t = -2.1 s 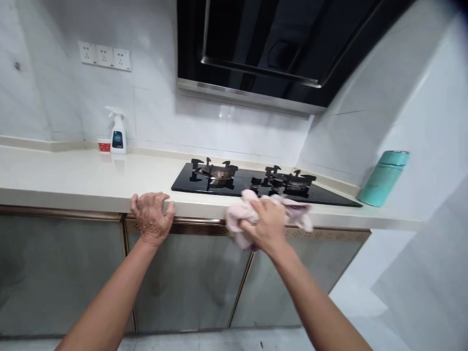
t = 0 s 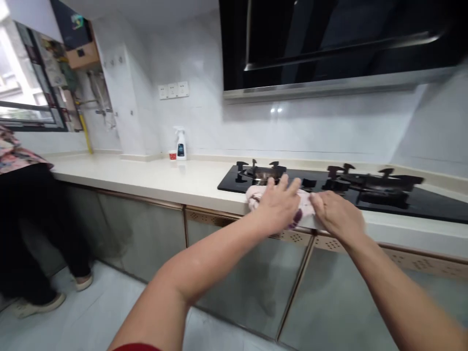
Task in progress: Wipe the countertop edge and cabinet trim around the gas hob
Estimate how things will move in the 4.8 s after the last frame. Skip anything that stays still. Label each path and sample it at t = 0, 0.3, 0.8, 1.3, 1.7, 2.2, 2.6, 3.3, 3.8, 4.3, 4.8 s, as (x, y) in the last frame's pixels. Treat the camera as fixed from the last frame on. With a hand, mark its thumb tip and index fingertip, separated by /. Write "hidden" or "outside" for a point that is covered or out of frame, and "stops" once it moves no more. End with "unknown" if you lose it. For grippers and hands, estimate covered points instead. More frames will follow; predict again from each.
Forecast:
pale pink cleaning cloth: (285, 204) (279, 206) (177, 192) (225, 200) (266, 204) (167, 189) (202, 196) (208, 197) (179, 194) (246, 202) (286, 203)
left hand: (292, 213)/(293, 199) (278, 214)/(282, 205) (177, 203)/(179, 185) (231, 213)/(230, 197) (264, 218)/(268, 202) (169, 202)/(170, 186) (209, 207)/(204, 195) (212, 207)/(206, 192) (188, 203)/(182, 189) (256, 216)/(249, 197) (288, 211)/(291, 203)
right hand: (315, 195)/(313, 204) (317, 206)/(315, 200) (315, 207)/(312, 206) unknown

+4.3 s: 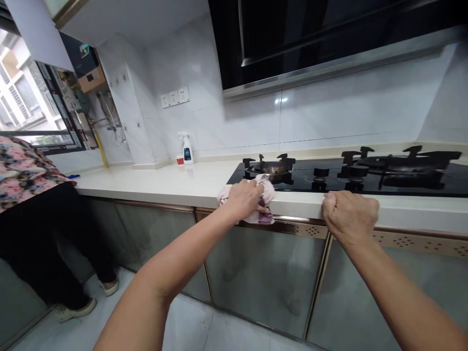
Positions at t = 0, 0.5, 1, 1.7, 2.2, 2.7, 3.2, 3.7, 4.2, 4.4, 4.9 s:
pale pink cleaning cloth: (254, 199) (297, 196) (284, 186) (280, 200) (194, 193) (292, 206) (303, 199) (281, 197) (379, 198) outside (275, 192)
left hand: (266, 212)/(257, 193) (300, 205)/(302, 195) (291, 173)/(286, 166) (292, 199)/(280, 188) (195, 188)/(191, 185) (305, 225)/(308, 208) (311, 192)/(302, 168) (239, 182)/(239, 185) (240, 193)/(239, 191) stops
right hand: (329, 196)/(329, 205) (329, 194)/(325, 201) (327, 194)/(324, 202) (330, 200)/(323, 198) (327, 197)/(324, 197) (333, 197)/(324, 199) (287, 200)/(292, 162) (274, 180)/(269, 170) (333, 182)/(340, 182) (461, 177)/outside (249, 192)/(254, 181)

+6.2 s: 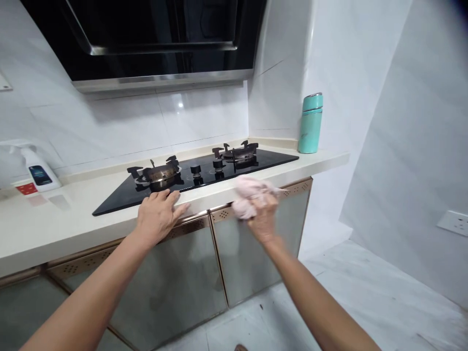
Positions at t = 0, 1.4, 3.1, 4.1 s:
pale pink cleaning cloth: (252, 196) (283, 215) (236, 231) (177, 242)
left hand: (187, 202)/(178, 195) (196, 199)/(189, 183) (186, 240)/(190, 232) (129, 294)/(131, 284)
right hand: (245, 207)/(251, 198) (276, 212)/(288, 208) (231, 236)/(242, 222) (170, 253)/(170, 241)

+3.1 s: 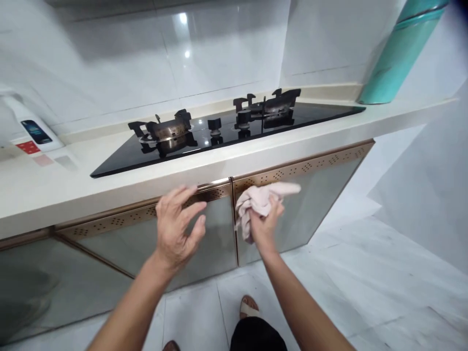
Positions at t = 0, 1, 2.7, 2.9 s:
pale pink cleaning cloth: (258, 203) (190, 212) (163, 272) (179, 276)
left hand: (204, 213)/(206, 202) (142, 259)/(143, 249) (128, 267)/(134, 262) unknown
right hand: (252, 208)/(266, 194) (183, 222)/(182, 210) (164, 269)/(163, 263) (174, 264)/(174, 255)

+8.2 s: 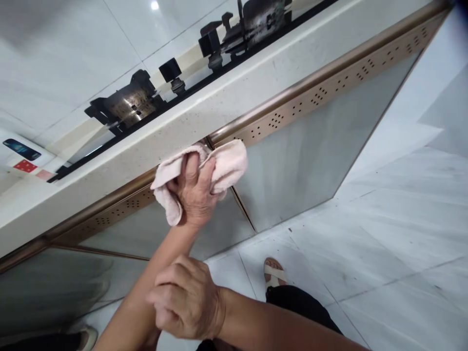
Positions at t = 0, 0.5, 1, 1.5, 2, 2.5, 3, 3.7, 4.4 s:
pale pink cleaning cloth: (201, 174) (181, 237) (180, 254) (175, 262) (171, 289) (182, 266) (78, 208) (95, 199) (332, 53)
left hand: (214, 189)/(209, 167) (188, 224)/(177, 216) (166, 257)/(175, 234) (139, 265)/(151, 247) (144, 266)/(157, 260) (168, 279)/(173, 268) (150, 277)/(156, 268) (26, 225)/(47, 208) (23, 219)/(43, 205)
right hand: (158, 304)/(148, 301) (195, 227)/(196, 214) (185, 230)/(184, 228) (201, 223)/(206, 222) (167, 280)/(176, 258) (165, 248)/(191, 213) (42, 218)/(52, 191) (85, 211)/(66, 185) (329, 10)/outside

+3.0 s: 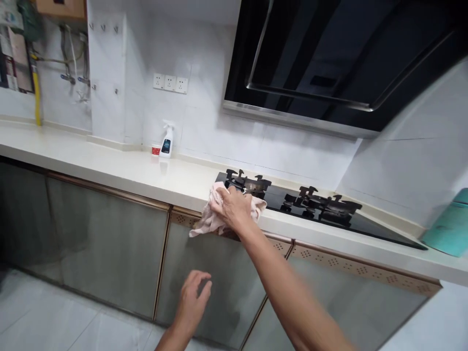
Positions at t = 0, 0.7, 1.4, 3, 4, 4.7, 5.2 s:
pale pink cleaning cloth: (223, 210) (235, 213) (387, 254) (431, 264) (234, 220) (237, 217) (149, 194)
left hand: (208, 281)/(212, 279) (202, 198)/(204, 195) (204, 195)/(204, 193) (204, 192)/(200, 192) (228, 195)/(225, 184) (256, 214)/(248, 203) (160, 181)/(157, 177)
right hand: (211, 201)/(217, 192) (228, 215)/(231, 198) (389, 238)/(395, 232) (438, 269)/(422, 244) (239, 223)/(236, 190) (277, 209)/(270, 206) (277, 211)/(270, 206)

